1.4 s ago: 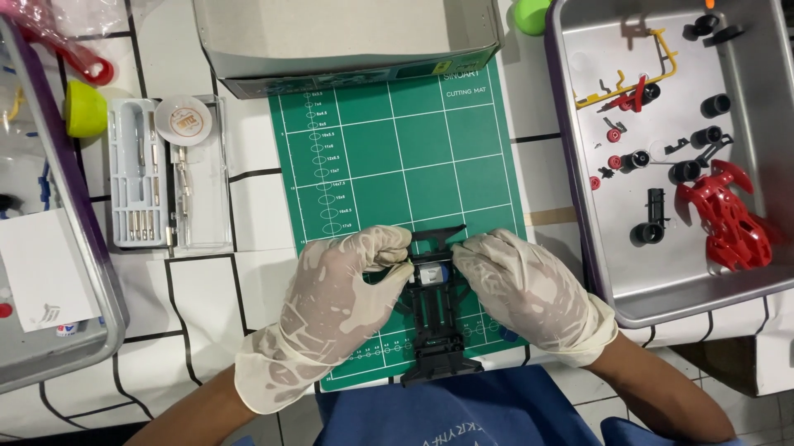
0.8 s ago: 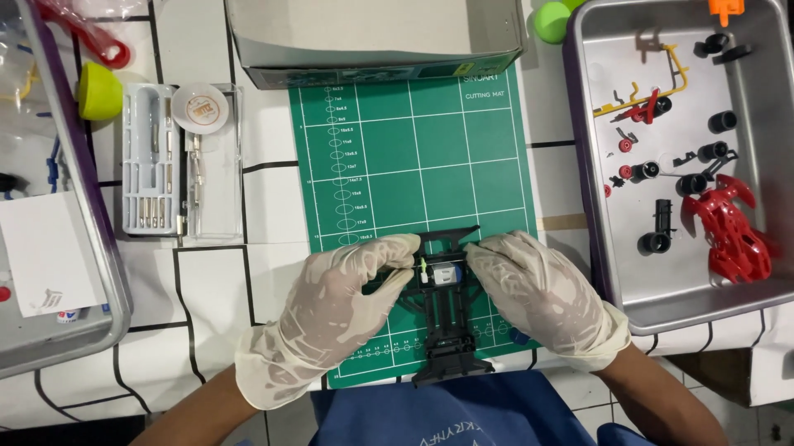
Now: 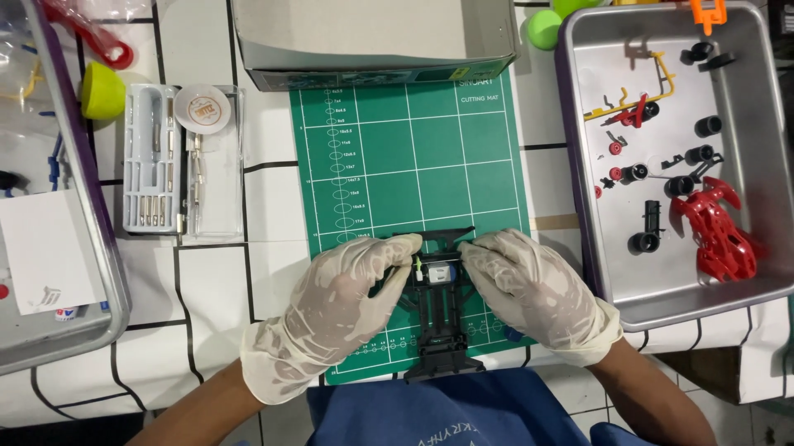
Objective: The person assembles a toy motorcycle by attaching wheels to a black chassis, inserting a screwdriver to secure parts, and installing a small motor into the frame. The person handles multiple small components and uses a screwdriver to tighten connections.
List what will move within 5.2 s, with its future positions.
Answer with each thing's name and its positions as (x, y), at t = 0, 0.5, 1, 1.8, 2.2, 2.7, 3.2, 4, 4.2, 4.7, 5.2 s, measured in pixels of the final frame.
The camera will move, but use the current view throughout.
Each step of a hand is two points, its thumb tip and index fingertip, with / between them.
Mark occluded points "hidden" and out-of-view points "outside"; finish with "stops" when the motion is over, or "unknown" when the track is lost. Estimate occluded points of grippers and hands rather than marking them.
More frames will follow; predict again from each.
black toy chassis with motor: (437, 304) (442, 307) (439, 292) (442, 270) (442, 270) (442, 270) (442, 270) (437, 263) stops
small dark screw: (612, 136) (612, 136) (612, 136) (612, 136) (612, 136) (615, 138) (564, 190) (457, 300) (456, 308) hidden hidden
left hand: (406, 262)/(413, 242) (408, 276)/(417, 253) (437, 364)/(421, 344) (435, 346)/(419, 327) (381, 355)/(360, 274) (413, 409)/(384, 273) (420, 392)/(375, 278) (447, 311)/(441, 314) (441, 308)/(438, 308) (435, 308)/(427, 293) (437, 305)/(442, 290)
right hand: (472, 266)/(465, 249) (480, 269)/(473, 252) (466, 351)/(467, 332) (528, 345)/(529, 323) (742, 263)/(741, 222) (645, 153)/(630, 136) (665, 136)/(653, 133) (471, 315)/(464, 298) (470, 321)/(472, 303) (463, 300)/(460, 294) (459, 311)/(456, 294)

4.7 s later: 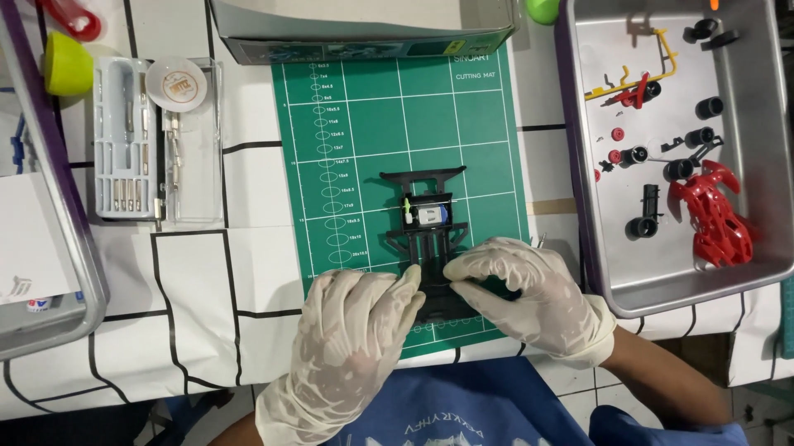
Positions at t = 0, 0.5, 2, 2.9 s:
left hand: (424, 290)/(417, 275) (427, 288)/(432, 272) (424, 303)/(407, 287) (417, 327)/(413, 301)
right hand: (454, 282)/(451, 275) (450, 293)/(447, 276) (451, 280)/(452, 286) (466, 284)/(469, 298)

